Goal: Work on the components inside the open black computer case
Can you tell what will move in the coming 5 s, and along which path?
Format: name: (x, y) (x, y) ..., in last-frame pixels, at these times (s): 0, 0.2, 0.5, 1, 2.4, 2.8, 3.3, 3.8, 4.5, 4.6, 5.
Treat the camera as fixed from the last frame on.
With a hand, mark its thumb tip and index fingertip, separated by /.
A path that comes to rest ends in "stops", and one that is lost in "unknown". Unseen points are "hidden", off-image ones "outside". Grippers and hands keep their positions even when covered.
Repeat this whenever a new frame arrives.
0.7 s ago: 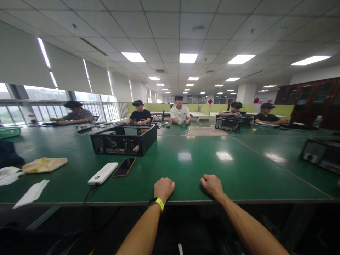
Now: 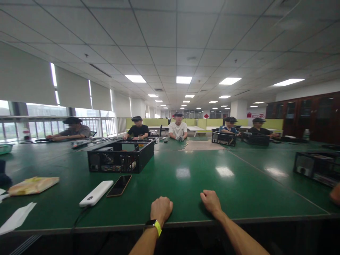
open black computer case with red card: (318, 169) (318, 169) (318, 169) (318, 169) (318, 169) (318, 169) (318, 169) (249, 161) stops
left hand: (169, 201)/(168, 208) (169, 200)/(168, 208) (169, 200)/(167, 208) (170, 201)/(168, 208) (188, 198)/(185, 210) (187, 198)/(185, 210) (188, 199)/(186, 211) (192, 204)/(189, 216) (192, 205)/(189, 217) (192, 205)/(190, 217) (194, 204)/(195, 215)
right hand: (203, 193)/(206, 201) (203, 193)/(206, 200) (204, 193)/(207, 200) (205, 192)/(208, 199) (188, 195)/(192, 205) (188, 195)/(191, 206) (189, 193)/(192, 203) (224, 145)/(229, 141) (226, 163)/(230, 159) (226, 164)/(230, 160) (224, 164)/(229, 162)

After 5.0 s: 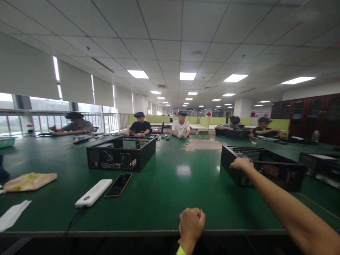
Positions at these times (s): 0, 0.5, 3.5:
open black computer case with red card: (261, 166) (255, 177) (187, 191)
left hand: (199, 210)/(199, 222) (200, 211)/(201, 222) (174, 182)/(177, 178)
right hand: (230, 166)/(235, 163) (210, 171)/(216, 172) unknown

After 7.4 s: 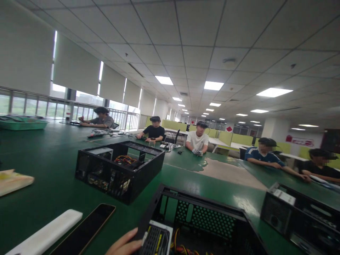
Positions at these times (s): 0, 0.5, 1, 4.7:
open black computer case with red card: (254, 208) (261, 174) stops

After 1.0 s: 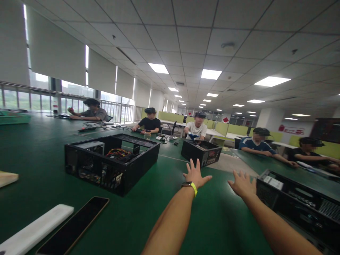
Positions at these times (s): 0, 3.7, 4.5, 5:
open black computer case with teal fan: (302, 207) hidden (206, 248) (208, 254)
right hand: (231, 181)/(234, 172) (190, 173)/(186, 178) unknown

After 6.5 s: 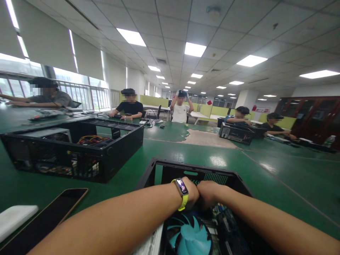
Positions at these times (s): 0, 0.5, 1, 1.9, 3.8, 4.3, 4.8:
open black computer case with teal fan: (195, 214) (196, 219) (196, 214) (196, 217) (191, 184) (200, 138) (200, 138)
right hand: (205, 212)/(202, 203) (206, 212)/(202, 200) (207, 214)/(200, 198) (206, 217)/(200, 200) outside (214, 149)/(217, 144) (188, 206)/(191, 218)

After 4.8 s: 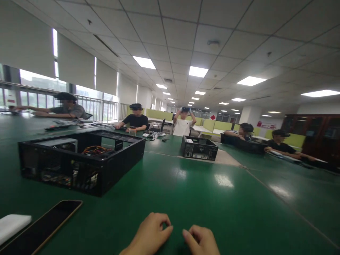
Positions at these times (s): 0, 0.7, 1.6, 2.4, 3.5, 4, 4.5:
left hand: (170, 228)/(170, 232) outside outside (155, 254)/(158, 252) outside (156, 254)/(159, 253) (158, 253)/outside
right hand: (183, 232)/(186, 248) outside outside outside/(157, 251) outside/(157, 253) outside outside

